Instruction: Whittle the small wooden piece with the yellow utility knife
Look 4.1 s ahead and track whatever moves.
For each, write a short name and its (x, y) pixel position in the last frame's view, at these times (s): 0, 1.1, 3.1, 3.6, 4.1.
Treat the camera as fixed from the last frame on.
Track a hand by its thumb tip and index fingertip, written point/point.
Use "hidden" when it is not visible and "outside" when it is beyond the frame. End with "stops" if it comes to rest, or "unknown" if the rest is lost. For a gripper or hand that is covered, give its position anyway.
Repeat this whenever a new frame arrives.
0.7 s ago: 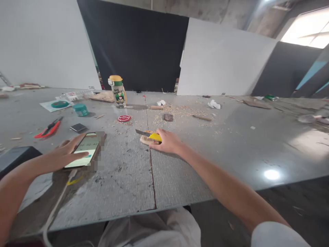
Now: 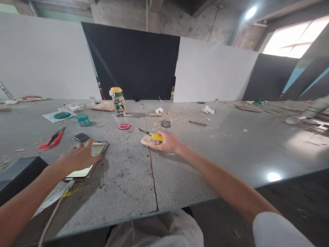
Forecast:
small painted wooden piece: (148, 141) (137, 135) (158, 145) (160, 142) (165, 135)
yellow utility knife: (155, 137) (172, 124) (170, 133) (174, 133) (179, 128)
smartphone in beige case: (88, 160) (94, 152) (66, 157) hidden hidden
left hand: (102, 152)/(93, 140) (138, 134)/(140, 129) (80, 145)/(80, 139) unknown
right hand: (150, 147)/(157, 137) (170, 122)/(170, 131) (162, 141)/(168, 139) (164, 138)/(170, 137) (170, 132)/(176, 132)

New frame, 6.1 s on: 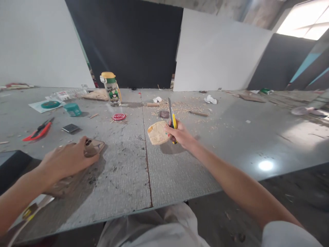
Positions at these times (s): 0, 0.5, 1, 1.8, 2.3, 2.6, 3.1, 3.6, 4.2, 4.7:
small painted wooden piece: (158, 133) (148, 128) (141, 131) (138, 128) (135, 127) (139, 131) (139, 129) (137, 130) (133, 132) (136, 131)
yellow utility knife: (173, 121) (165, 116) (157, 132) (173, 120) (150, 118) (160, 123) (161, 123) (160, 121) (151, 134) (151, 138)
smartphone in beige case: (76, 168) (70, 164) stops
left hand: (99, 152)/(86, 138) (149, 132)/(151, 123) (148, 137)/(148, 138) (143, 135)/(146, 131) (140, 130)/(143, 123) (141, 133)/(142, 121) (137, 133)/(144, 118) (140, 136)/(143, 114) (144, 142)/(145, 126) (146, 141)/(146, 128)
right hand: (164, 127)/(170, 126) (154, 125)/(162, 125) (157, 131)/(163, 139) (167, 122)/(171, 126) (147, 121)/(149, 126) (150, 126)/(148, 124) (148, 132)/(155, 126) (152, 125)/(154, 124) (147, 138)/(145, 132) (148, 142)/(144, 135)

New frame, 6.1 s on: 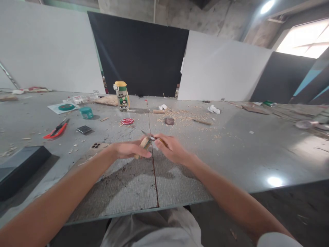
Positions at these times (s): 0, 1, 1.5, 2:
yellow utility knife: (158, 140) (161, 147) (160, 145) (162, 144)
left hand: (152, 155)/(154, 144) (149, 161)/(154, 150) (143, 165)/(151, 152) (147, 157)/(152, 141)
right hand: (155, 142)/(152, 141) (154, 150)/(148, 137) (157, 143)/(152, 133) (155, 146)/(159, 147)

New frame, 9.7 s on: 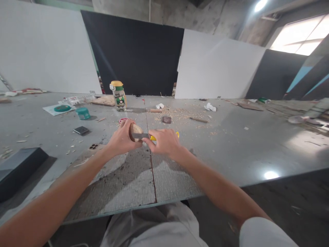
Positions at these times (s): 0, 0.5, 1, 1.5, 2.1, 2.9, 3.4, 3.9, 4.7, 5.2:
small painted wooden piece: (136, 132) (136, 129) (131, 129) (134, 131) (134, 128) (134, 129) (133, 129) (135, 130) (141, 144) (140, 146)
yellow utility knife: (152, 137) (154, 133) (163, 125) (151, 137) (152, 133) (175, 119) (154, 135) (152, 135) (157, 136) (152, 141)
left hand: (141, 142)/(137, 125) (142, 138)/(137, 125) (137, 136)/(133, 121) stops
right hand: (144, 140)/(152, 140) (144, 135)/(152, 135) (157, 124)/(161, 130) (143, 139)/(151, 141) (144, 135)/(152, 135) (171, 114)/(173, 123) (146, 135)/(153, 141) (146, 135)/(153, 135) (150, 135)/(155, 141) (146, 142)/(151, 143)

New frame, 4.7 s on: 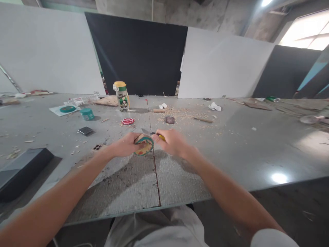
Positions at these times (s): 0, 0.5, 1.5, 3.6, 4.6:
small painted wooden piece: (144, 145) (143, 147) (143, 147) (136, 146) hidden
yellow utility knife: (160, 137) (154, 142) (156, 141) (173, 123) (152, 139)
left hand: (147, 146)/(148, 146) (147, 148)/(146, 149) (145, 148)/(147, 143) (140, 149)/(142, 146) unknown
right hand: (153, 136)/(158, 141) (149, 143)/(154, 144) (149, 142)/(155, 145) (165, 124)/(169, 129) (146, 141)/(151, 141)

